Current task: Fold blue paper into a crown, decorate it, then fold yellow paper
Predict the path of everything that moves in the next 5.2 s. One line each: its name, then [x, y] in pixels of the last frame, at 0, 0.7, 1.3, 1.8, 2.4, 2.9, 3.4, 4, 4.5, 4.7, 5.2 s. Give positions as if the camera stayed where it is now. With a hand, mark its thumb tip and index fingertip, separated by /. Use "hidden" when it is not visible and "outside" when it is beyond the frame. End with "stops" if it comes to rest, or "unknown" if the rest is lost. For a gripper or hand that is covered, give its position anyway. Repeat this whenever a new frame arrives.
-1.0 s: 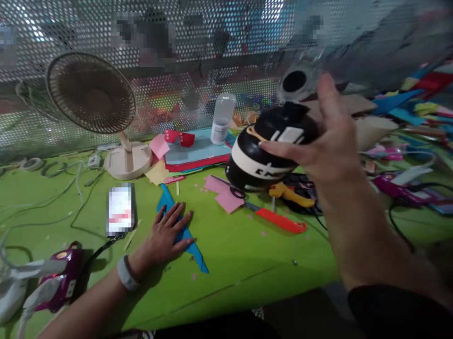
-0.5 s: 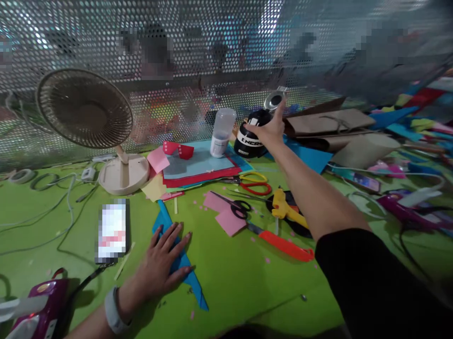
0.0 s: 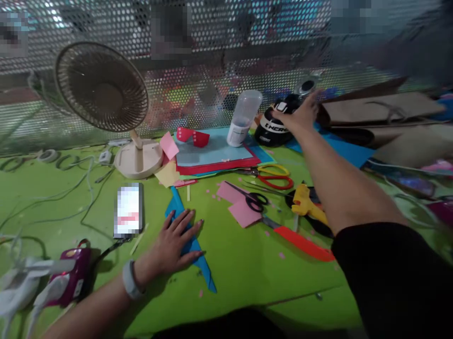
black water jug with white band: [277, 123] [280, 135] stops
folded blue paper: [191, 240] [190, 243] [187, 239] [189, 237] [195, 244] [194, 241] [192, 240] [189, 239] [195, 248] [197, 248] [195, 242]
left hand: [201, 254]/[203, 222] [193, 243]/[196, 220] [189, 237]/[196, 223] [192, 243]/[195, 224] [191, 242]/[198, 225] [186, 238]/[195, 223] [187, 237]/[191, 228] [191, 241]/[195, 231] [189, 244]/[195, 237] [193, 250]/[196, 239] [200, 270]/[202, 238]
right hand: [273, 112]/[321, 87] [215, 289]/[201, 276] [210, 278]/[200, 272] [206, 273]/[197, 273] [212, 277]/[197, 235] [207, 273]/[200, 224] [211, 278]/[212, 260] [220, 276]/[221, 279] [214, 259]/[199, 251] [212, 267]/[201, 262] [213, 277]/[204, 274]

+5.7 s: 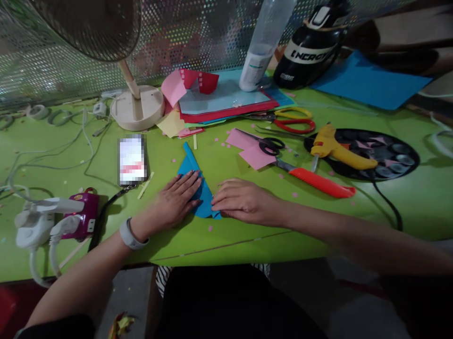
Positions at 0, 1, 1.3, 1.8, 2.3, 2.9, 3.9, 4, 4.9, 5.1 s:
folded blue paper: [200, 188] [200, 185] [200, 182] [198, 180] [197, 178] [196, 178] [197, 180] [197, 180] [199, 175] [200, 175]
left hand: [198, 203]/[203, 181] [209, 210]/[205, 178] [198, 202]/[203, 187] [201, 206]/[204, 199] [200, 207]/[204, 202] [201, 210]/[205, 203] [196, 208]/[198, 205] [196, 208]/[200, 203] [199, 211]/[212, 201] [199, 211]/[211, 202]
right hand: [218, 213]/[211, 215] [213, 195]/[219, 198] [212, 191]/[215, 185] [213, 185]/[212, 182] [213, 183]/[211, 180] [211, 185]/[208, 181] [209, 195]/[205, 194] [210, 195]/[206, 194] [209, 195]/[209, 191] [210, 195]/[210, 191]

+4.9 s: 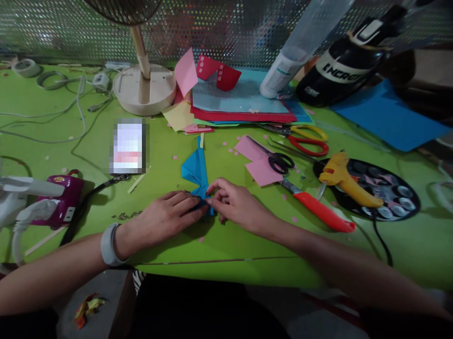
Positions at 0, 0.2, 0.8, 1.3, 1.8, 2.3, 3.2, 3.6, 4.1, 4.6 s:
left hand: [194, 218]/[209, 210] [193, 218]/[208, 210] [194, 220]/[208, 213] [193, 221]/[208, 212] [194, 220]/[207, 212] [195, 220]/[208, 213] [203, 230]/[216, 211] [208, 247]/[217, 211] [207, 254]/[216, 210] [209, 250]/[216, 212]
right hand: [206, 202]/[207, 197] [208, 202]/[208, 198] [207, 203]/[207, 199] [206, 204]/[206, 199] [207, 204]/[206, 200] [207, 203]/[206, 200] [206, 194]/[210, 187] stops

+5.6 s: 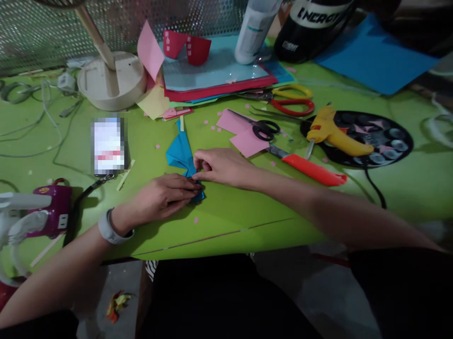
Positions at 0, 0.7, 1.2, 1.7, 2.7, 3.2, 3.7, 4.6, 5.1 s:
black-handled scissors: [258, 127] [257, 122] [258, 124] [277, 109] [247, 180] [244, 182] [239, 184] [236, 185] [235, 186]
pink paper strip: [243, 134] [243, 134] [244, 131] [259, 133] stops
left hand: [192, 201]/[206, 199] [191, 199]/[203, 191] [191, 199]/[201, 184] [188, 198]/[202, 187] stops
right hand: [194, 177]/[197, 170] [253, 129]/[252, 124] [266, 133]/[268, 127] [284, 120]/[281, 109] [258, 180]/[249, 175] [255, 183]/[247, 176] [249, 186]/[241, 180] [246, 189]/[239, 186] [249, 190]/[241, 185]

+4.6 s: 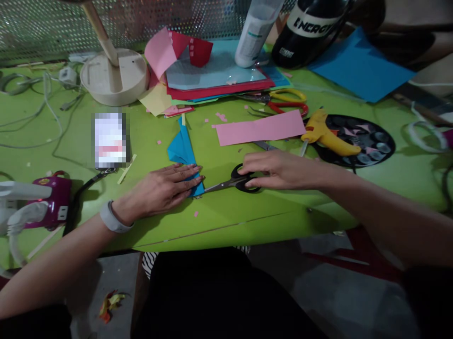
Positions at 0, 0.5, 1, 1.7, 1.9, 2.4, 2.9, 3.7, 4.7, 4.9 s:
folded blue paper: [187, 159] [184, 160] [185, 160] [185, 159] [186, 158] [185, 158] [185, 158] [185, 161] [184, 179] [161, 185]
black-handled scissors: [234, 181] [234, 182] [257, 131] [252, 134] stops
left hand: [190, 193]/[206, 181] [190, 194]/[204, 181] [190, 195]/[203, 182] [188, 194]/[201, 181] [188, 193]/[201, 181] [188, 194]/[201, 181] [188, 192]/[201, 180] [219, 236]/[199, 192] [150, 222]/[151, 197] [129, 216]/[126, 189]
right hand: [244, 184]/[237, 182] [247, 185]/[239, 181] [264, 136]/[263, 130] [215, 215]/[204, 193] [216, 216]/[203, 193] [216, 217]/[202, 194] [213, 221]/[216, 202] [214, 216]/[207, 197] [189, 160]/[184, 160] [186, 172]/[183, 174]

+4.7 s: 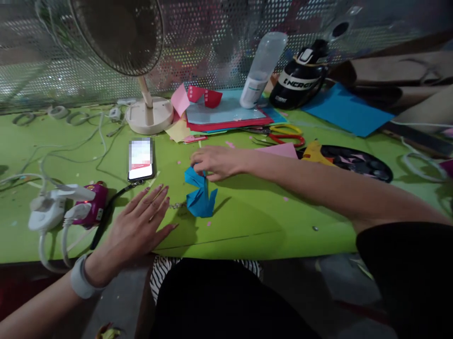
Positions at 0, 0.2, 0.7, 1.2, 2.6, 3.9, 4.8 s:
folded blue paper: [200, 192] [181, 195] [212, 182] [210, 180] [210, 177] [210, 174] [208, 172]
left hand: [173, 223]/[175, 202] [157, 217]/[158, 193] [193, 190]/[191, 161] [196, 168]/[196, 148] [211, 196]/[206, 164] [212, 196]/[207, 165] [206, 184]/[206, 166]
right hand: [205, 177]/[201, 176] [203, 186]/[200, 187] [216, 188]/[213, 183] [208, 182]/[203, 175] [218, 207]/[211, 205] [213, 194]/[218, 196] [209, 189]/[215, 191]

